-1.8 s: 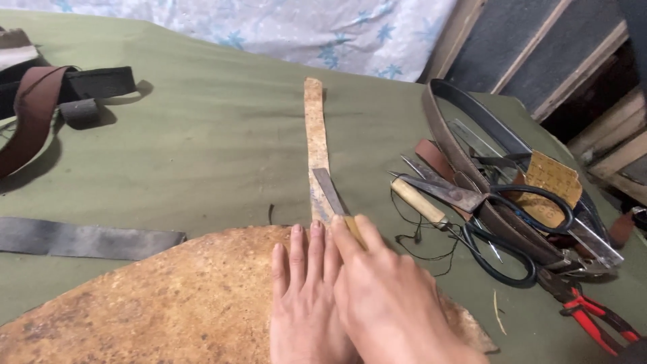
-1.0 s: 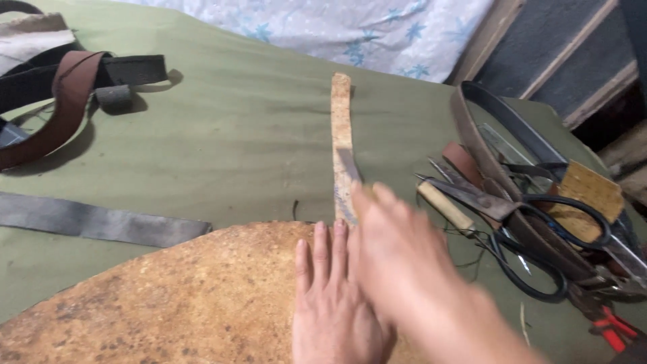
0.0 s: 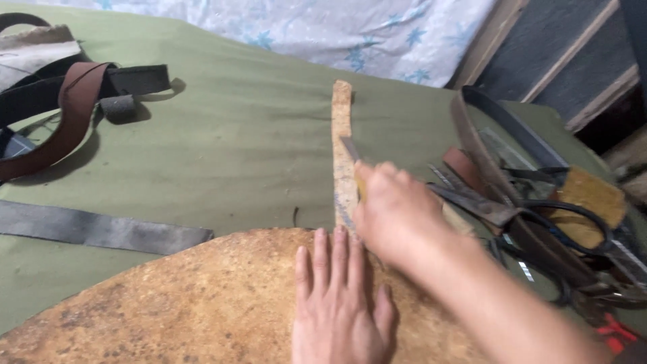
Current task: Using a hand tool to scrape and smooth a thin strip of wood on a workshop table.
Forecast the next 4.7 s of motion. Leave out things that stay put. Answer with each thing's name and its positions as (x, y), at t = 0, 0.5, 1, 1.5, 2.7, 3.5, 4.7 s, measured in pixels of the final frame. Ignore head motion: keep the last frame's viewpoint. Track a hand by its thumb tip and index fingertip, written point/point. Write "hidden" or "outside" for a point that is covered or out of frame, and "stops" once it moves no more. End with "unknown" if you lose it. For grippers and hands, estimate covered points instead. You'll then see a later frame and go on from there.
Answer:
knife with yellow wooden handle: (360, 174) (418, 248) (401, 239) (384, 199) (371, 201) (370, 182) (379, 196)
thin tan strip: (344, 164) (356, 177) (361, 207) (358, 206) (354, 199) stops
left hand: (387, 287)/(356, 233) (382, 268)/(368, 257) (372, 275)/(373, 241) (392, 289)/(368, 238) (394, 293)/(368, 239) stops
right hand: (363, 205)/(358, 170) (445, 282)/(414, 222) (431, 295)/(403, 230) (410, 248)/(385, 189) (399, 249)/(373, 198) (405, 227)/(371, 187) (411, 224)/(378, 189)

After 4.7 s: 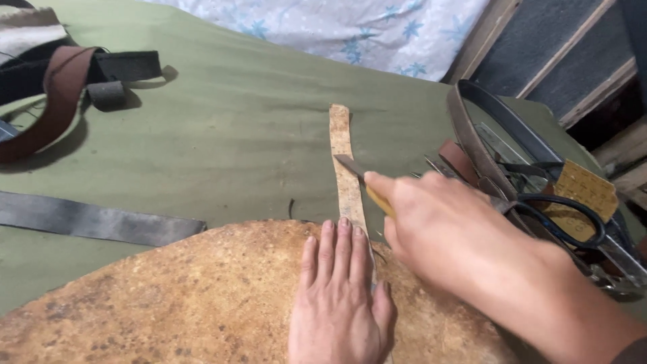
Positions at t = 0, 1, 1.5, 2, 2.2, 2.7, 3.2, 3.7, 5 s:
knife with yellow wooden handle: (372, 187) (358, 164) (364, 166) (369, 195) (366, 169) (370, 168) (369, 173) (376, 189) (361, 173)
right hand: (404, 215)/(372, 180) (392, 206)/(358, 164) (397, 203)/(364, 169) (400, 233)/(370, 200) (388, 198)/(364, 162) (403, 212)/(369, 166) (401, 212)/(369, 170) (402, 219)/(373, 177) (393, 215)/(361, 169)

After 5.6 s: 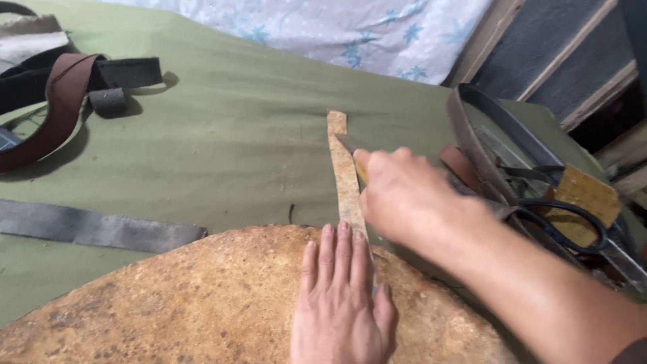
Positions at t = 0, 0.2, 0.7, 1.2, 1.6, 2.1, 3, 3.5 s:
knife with yellow wooden handle: (360, 165) (377, 210) (376, 190) (371, 196) (374, 222) (358, 177) (388, 222) (407, 220)
thin tan strip: (348, 193) (352, 191) (349, 192) (350, 190) (347, 187) (344, 191) (352, 198) (388, 201)
left hand: (390, 285)/(360, 232) (389, 283)/(364, 233) (389, 288)/(360, 234) (389, 283)/(361, 232) (382, 293)/(360, 232) (387, 287)/(359, 232) (389, 292)/(381, 276) (386, 279)/(388, 258)
right hand: (385, 197)/(358, 158) (400, 254)/(373, 211) (404, 233)/(377, 187) (401, 239)/(370, 206) (390, 267)/(369, 215) (385, 215)/(356, 174) (423, 260)/(390, 225) (423, 245)/(401, 204)

